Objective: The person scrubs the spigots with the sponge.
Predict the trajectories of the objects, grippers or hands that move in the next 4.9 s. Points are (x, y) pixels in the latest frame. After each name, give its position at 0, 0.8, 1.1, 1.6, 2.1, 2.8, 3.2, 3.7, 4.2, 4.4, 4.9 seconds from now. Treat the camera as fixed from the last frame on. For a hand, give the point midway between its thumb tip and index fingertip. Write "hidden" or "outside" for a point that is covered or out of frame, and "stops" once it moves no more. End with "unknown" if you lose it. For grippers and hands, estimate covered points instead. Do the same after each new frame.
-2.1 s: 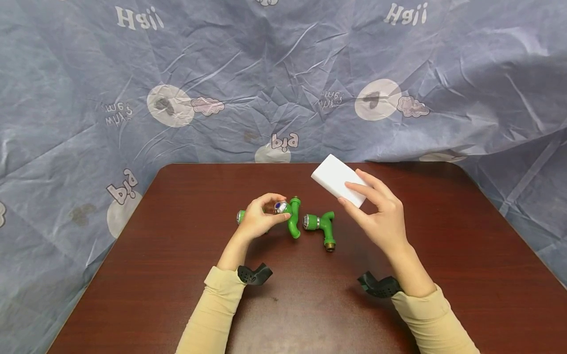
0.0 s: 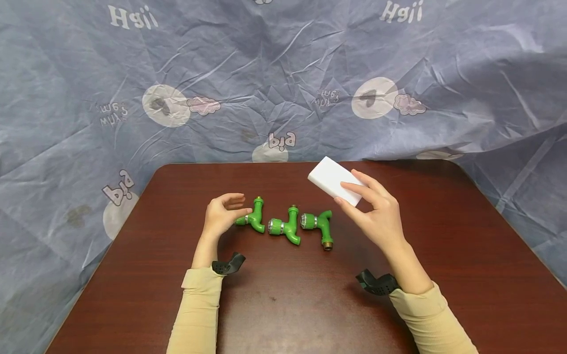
white sponge: (336, 182) (335, 183) (335, 184) (334, 183) (332, 185) (322, 190) (310, 199) (308, 199) (313, 197) (316, 197) (322, 189)
green spigot: (253, 218) (253, 217) (253, 219) (247, 217) (248, 201) (290, 199) (302, 195) (302, 195) (294, 194) (289, 192) (293, 205)
left hand: (254, 202) (245, 216) (246, 219) (241, 212) (239, 200) (279, 200) (291, 203) (290, 202) (287, 199) (280, 195) (288, 198)

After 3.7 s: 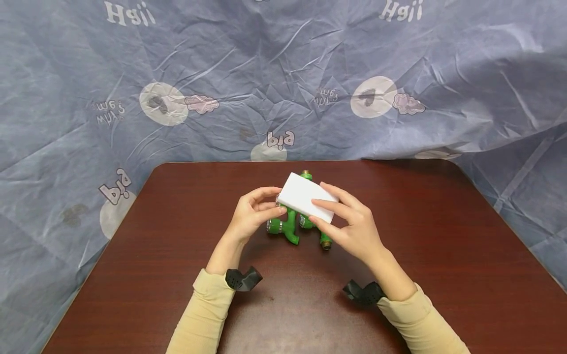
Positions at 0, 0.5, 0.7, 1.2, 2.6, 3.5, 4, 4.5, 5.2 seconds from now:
white sponge: (307, 199) (311, 197) (315, 196) (321, 188) (322, 187) (321, 189) (318, 191) (321, 192) (320, 196)
green spigot: (300, 195) (293, 194) (288, 191) (292, 204) (290, 203) (291, 205) (288, 208) stops
left hand: (288, 202) (285, 199) (279, 195) (287, 197) (294, 199) stops
right hand: (320, 210) (325, 208) (328, 207) (331, 201) (333, 199) (331, 201) (329, 203) (333, 203) (332, 208)

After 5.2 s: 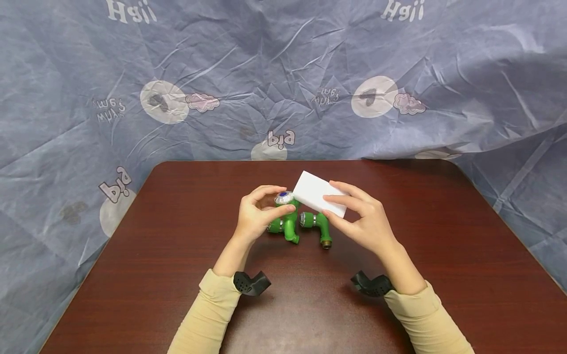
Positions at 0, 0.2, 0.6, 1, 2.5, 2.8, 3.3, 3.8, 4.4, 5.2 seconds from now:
white sponge: (321, 195) (319, 196) (318, 201) (318, 201) (323, 198) (317, 199) (307, 200) (316, 201) (322, 201) (334, 189)
left hand: (295, 200) (296, 203) (293, 205) (293, 206) (298, 208) (297, 207) (299, 212) (300, 213) (297, 210) (288, 204)
right hand: (333, 207) (330, 208) (332, 212) (331, 211) (338, 208) (331, 208) (320, 212) (330, 213) (336, 212) (349, 201)

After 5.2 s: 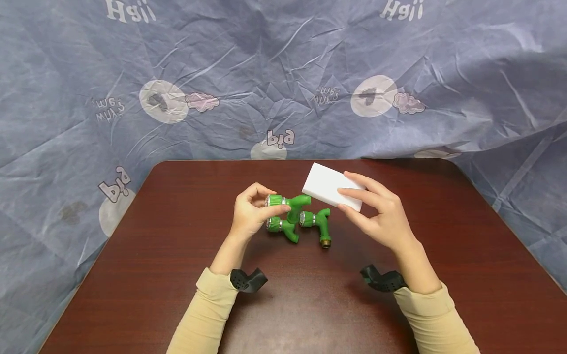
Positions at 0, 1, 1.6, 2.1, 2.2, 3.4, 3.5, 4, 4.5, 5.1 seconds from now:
white sponge: (333, 188) (331, 188) (327, 191) (330, 188) (326, 190) (322, 192) stops
green spigot: (291, 205) (292, 197) (290, 193) (289, 189) (288, 188) (282, 183) (281, 183) (281, 181) (283, 187) (277, 192)
left hand: (288, 203) (293, 202) (291, 202) (288, 198) (288, 198) (282, 193) (281, 192) (279, 188) (279, 184) (282, 187)
right hand: (348, 200) (346, 199) (340, 205) (346, 199) (342, 203) (338, 205) stops

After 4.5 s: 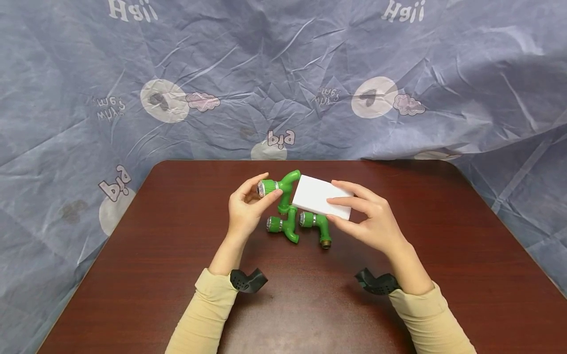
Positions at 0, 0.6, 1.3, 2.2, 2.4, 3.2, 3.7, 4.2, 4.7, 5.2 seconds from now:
green spigot: (283, 187) (278, 193) (285, 208) (284, 209) (291, 208) (284, 200) (287, 201) (289, 201) (284, 203) (280, 203)
left hand: (279, 184) (283, 187) (302, 206) (302, 206) (298, 201) (291, 192) (293, 198) (291, 201) (287, 197) (283, 195)
right hand: (336, 210) (339, 209) (329, 213) (328, 215) (332, 213) (332, 214) (335, 210) (335, 210) (325, 213) (323, 216)

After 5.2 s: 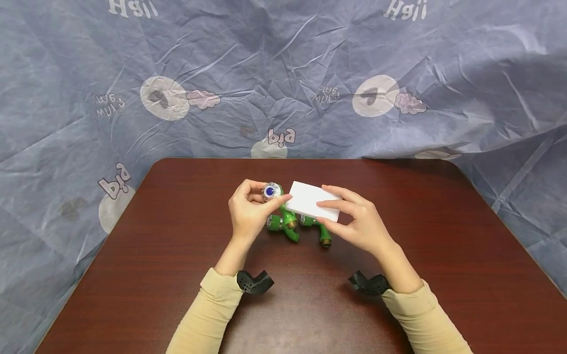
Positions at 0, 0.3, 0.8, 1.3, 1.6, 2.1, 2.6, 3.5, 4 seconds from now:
white sponge: (314, 202) (305, 212) (295, 217) (305, 213) (318, 199) (330, 189) (342, 189) (347, 199) (347, 202)
green spigot: (281, 202) (276, 200) (268, 193) (266, 192) (263, 187) (257, 192) (256, 201) (256, 205) (256, 208)
left hand: (284, 193) (283, 192) (278, 190) (269, 182) (262, 179) (253, 185) (249, 192) (248, 197) (249, 198)
right hand: (324, 215) (319, 223) (307, 229) (319, 225) (331, 208) (343, 199) (352, 197) (357, 204) (356, 205)

